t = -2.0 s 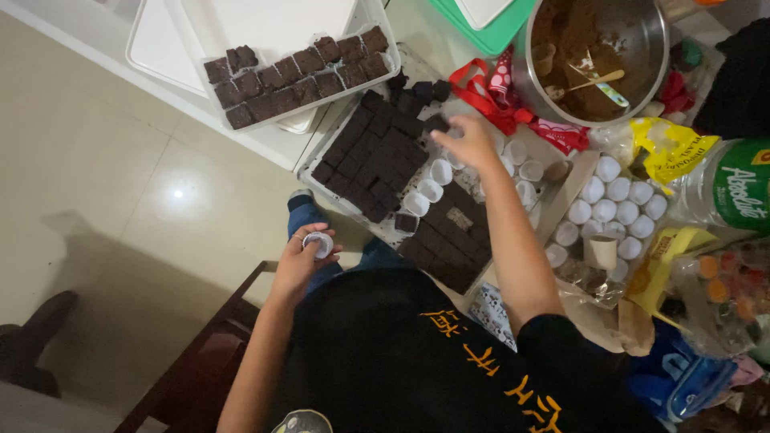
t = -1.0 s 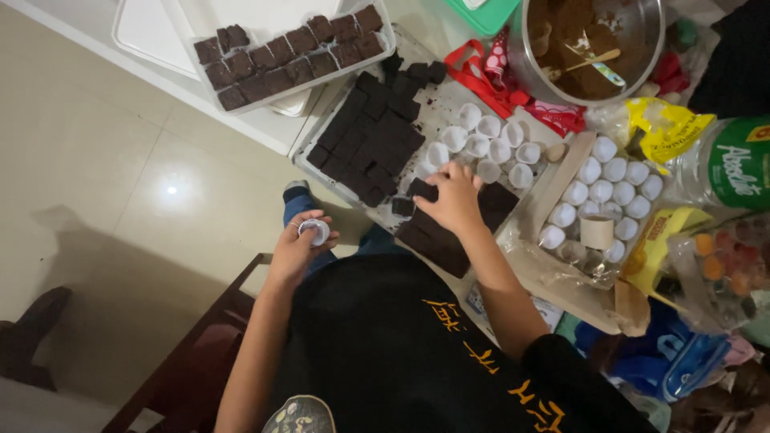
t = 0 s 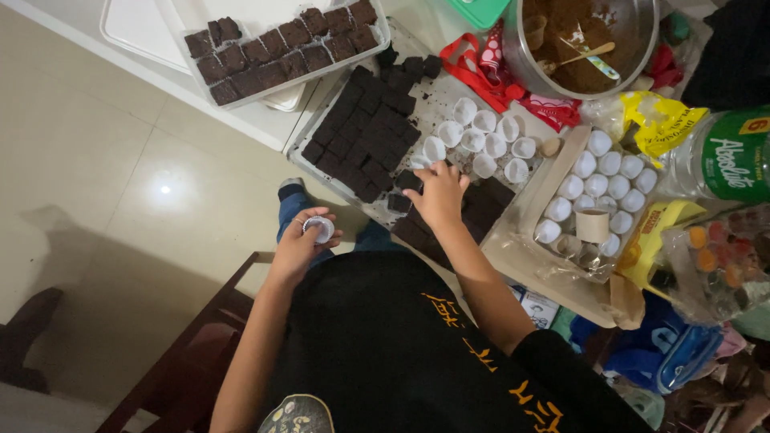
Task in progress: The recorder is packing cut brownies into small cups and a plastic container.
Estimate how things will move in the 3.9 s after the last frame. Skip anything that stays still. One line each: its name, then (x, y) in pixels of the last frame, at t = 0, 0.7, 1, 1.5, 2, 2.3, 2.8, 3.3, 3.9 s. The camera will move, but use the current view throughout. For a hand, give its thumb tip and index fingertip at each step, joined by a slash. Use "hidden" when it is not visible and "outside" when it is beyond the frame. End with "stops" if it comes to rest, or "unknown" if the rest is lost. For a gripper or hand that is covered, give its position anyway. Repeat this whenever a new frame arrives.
stack of white paper cups: (318, 230) (314, 229) (311, 229) (311, 226) (312, 227) (317, 227) (314, 231) (312, 231) (293, 242)
dark brownie square: (399, 81) (399, 81) (401, 79) (397, 113) (416, 144) (428, 168) stops
left hand: (320, 225)/(326, 212) (314, 226)/(321, 210) (311, 227)/(317, 212) (313, 221)/(317, 207) (312, 224)/(319, 210) (317, 224)/(325, 209) (316, 225)/(322, 211) (312, 226)/(318, 213) (293, 236)/(298, 223)
right hand: (407, 194)/(416, 173) (411, 109)/(418, 84) (395, 101)/(407, 74) (381, 124)/(390, 108) (410, 154)/(426, 134) (425, 179)/(441, 167) (425, 176)/(436, 161) (428, 167)/(438, 141) (420, 92)/(428, 64)

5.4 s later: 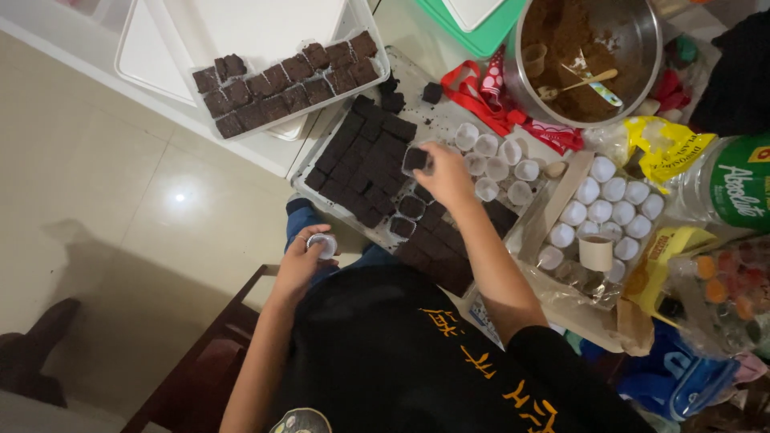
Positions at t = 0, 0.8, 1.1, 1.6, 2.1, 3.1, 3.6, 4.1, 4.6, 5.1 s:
dark brownie square: (415, 159) (461, 145) (425, 167) (431, 165) (425, 172) stops
dark brownie square: (432, 93) (432, 93) (432, 93) (432, 93) (429, 90) (457, 140) (455, 166) (455, 168) (454, 168) (443, 157)
small white paper cup: (414, 164) (461, 149) (425, 171) stops
right hand: (416, 173)/(422, 148) (475, 157)/(460, 141) (439, 177)/(423, 155) (449, 164)/(429, 149) (433, 108)/(434, 79) (457, 156)/(469, 133) (458, 181)/(457, 158) (454, 186)/(459, 154) (450, 181)/(465, 151) (438, 167)/(448, 151)

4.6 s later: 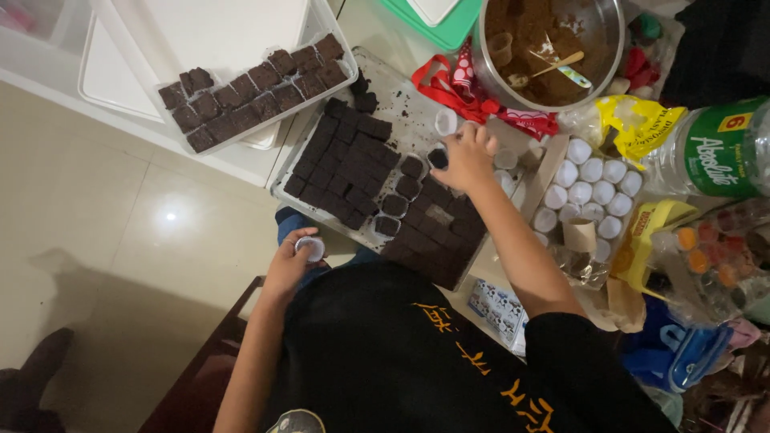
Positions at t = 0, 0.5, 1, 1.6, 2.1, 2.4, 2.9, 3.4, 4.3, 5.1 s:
stack of white paper cups: (309, 249) (310, 249) (308, 251) (299, 252) (295, 253) (299, 250) (303, 251) (303, 251) (289, 256) (292, 255)
dark brownie square: (438, 159) (426, 150) hidden hidden (423, 151) stops
dark brownie square: (366, 102) (366, 102) (366, 102) (365, 97) (425, 100) (449, 115) (440, 124) (440, 124) hidden (423, 131)
dark brownie square: (360, 87) (360, 87) (360, 87) (360, 87) (360, 87) (360, 87) (360, 87) (360, 87) (366, 82) (455, 140)
left hand: (311, 245)/(316, 231) (311, 244)/(316, 231) (308, 247)/(313, 233) (301, 248)/(304, 235) (298, 250)/(302, 237) (302, 246)/(304, 233) (305, 246)/(308, 233) (304, 246)/(309, 233) (290, 252)/(294, 239) (292, 250)/(297, 238)
right hand: (435, 173)/(448, 141) (421, 160)/(430, 143) (377, 110)/(384, 96) (370, 115)/(372, 87) (415, 116)/(433, 97) (441, 125)/(459, 117) (433, 138)/(446, 119) (439, 123)/(451, 113) (371, 92)/(393, 76) (451, 149)/(468, 147)

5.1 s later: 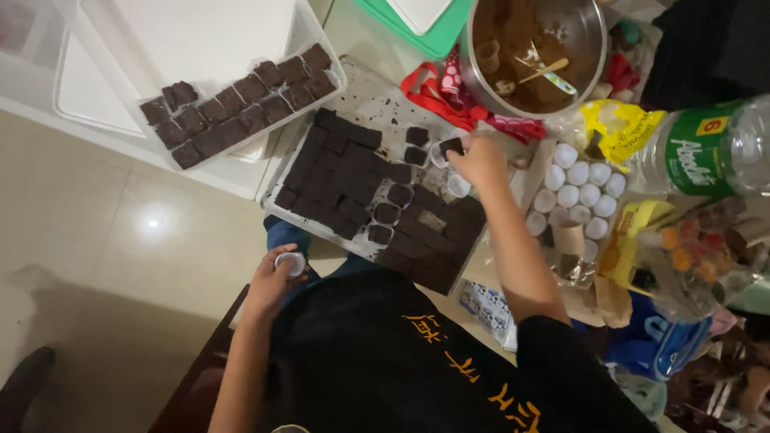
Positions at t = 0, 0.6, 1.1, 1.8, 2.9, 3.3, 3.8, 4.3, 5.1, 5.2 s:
stack of white paper cups: (290, 265) (294, 266) (294, 267) (289, 272) (213, 268) (268, 263) (282, 272) (266, 288) (277, 279) (281, 277)
dark brownie square: (451, 148) (444, 150) (445, 153) (435, 141) (201, 91) stops
dark brownie square: (372, 138) (372, 138) (372, 138) (372, 138) (372, 138) (372, 138) (372, 138) (376, 131) (466, 144) (462, 142)
left hand: (289, 260)/(293, 247) (296, 262)/(299, 249) (296, 262)/(301, 249) (290, 268)/(293, 255) (212, 264)/(217, 249) (268, 258)/(274, 247) (283, 268)/(287, 256) (266, 283)/(268, 271) (278, 272)/(282, 261) (281, 269)/(285, 258)
right hand: (447, 155)/(463, 153) (441, 161)/(457, 148) (437, 163)/(461, 141) (430, 152)/(447, 136) (223, 124)/(216, 76) (424, 204)/(436, 185) (384, 156)/(389, 139) (378, 136)/(388, 114) (460, 156)/(474, 137) (458, 156)/(470, 135)

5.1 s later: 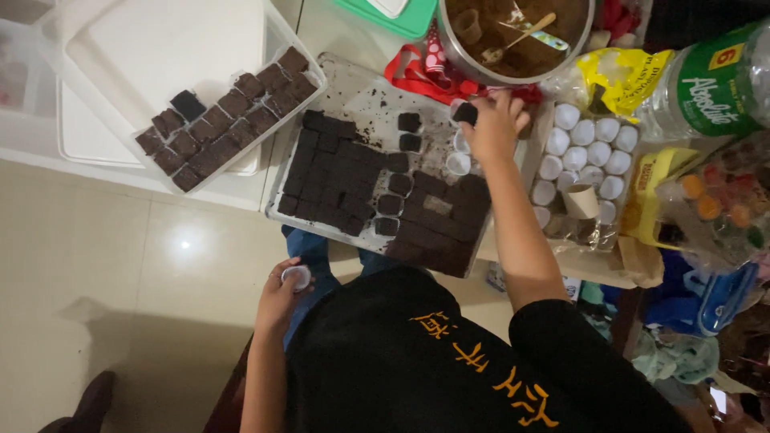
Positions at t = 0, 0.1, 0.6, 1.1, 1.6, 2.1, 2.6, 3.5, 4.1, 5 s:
stack of white paper cups: (296, 278) (299, 275) (307, 278) (305, 274) (306, 273) (304, 272) (292, 288) (286, 288) (289, 287) (273, 298)
dark brownie square: (464, 113) (460, 112) (453, 114) (442, 122) stops
dark brownie square: (348, 130) (348, 130) (348, 130) (348, 130) (348, 130) (348, 130) (354, 116) (405, 112) (473, 122) (464, 122)
left hand: (295, 272)/(299, 260) (298, 268)/(301, 257) (307, 272)/(309, 262) (305, 269)/(308, 257) (306, 268)/(309, 257) (302, 269)/(306, 255) (291, 284)/(291, 271) (285, 285)/(288, 272) (290, 282)/(293, 270) (272, 297)/(272, 280)
right hand: (460, 126)/(472, 103) (459, 126)/(468, 102) (449, 128)/(449, 104) (440, 137)/(447, 107) (470, 132)/(480, 107) (448, 132)/(454, 117) (353, 118)/(359, 95) (390, 124)/(409, 98) (474, 136)/(471, 112) (323, 127)/(337, 102)

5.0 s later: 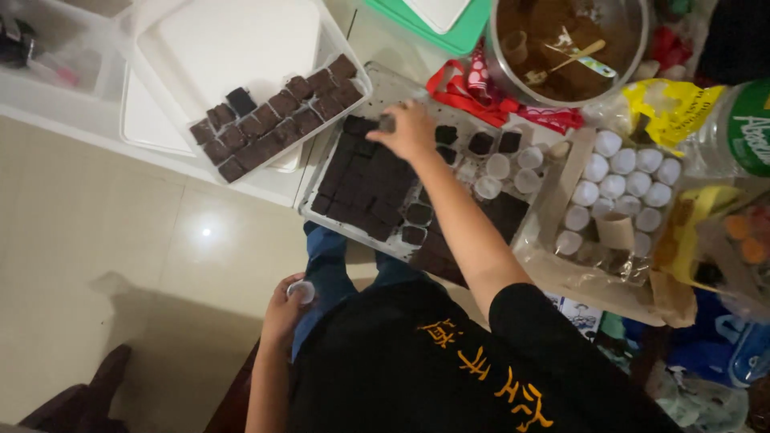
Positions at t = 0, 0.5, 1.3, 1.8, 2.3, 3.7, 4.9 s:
stack of white paper cups: (301, 292) (287, 293) (312, 274) (314, 283) (317, 281) stops
dark brownie square: (371, 127) (366, 121) (502, 170) (500, 170) (501, 167) (495, 162) (490, 166)
left hand: (300, 291)/(302, 275) (287, 290)/(289, 276) (315, 267)/(318, 257) (314, 279)/(318, 267) (318, 277)/(320, 265) (323, 276)/(325, 265) (324, 279)/(325, 267)
right hand: (370, 134)/(387, 111) (363, 135)/(365, 107) (493, 178)/(509, 161) (496, 187)/(503, 163) (498, 181)/(502, 159) (482, 177)/(503, 149) (498, 168)/(513, 157)

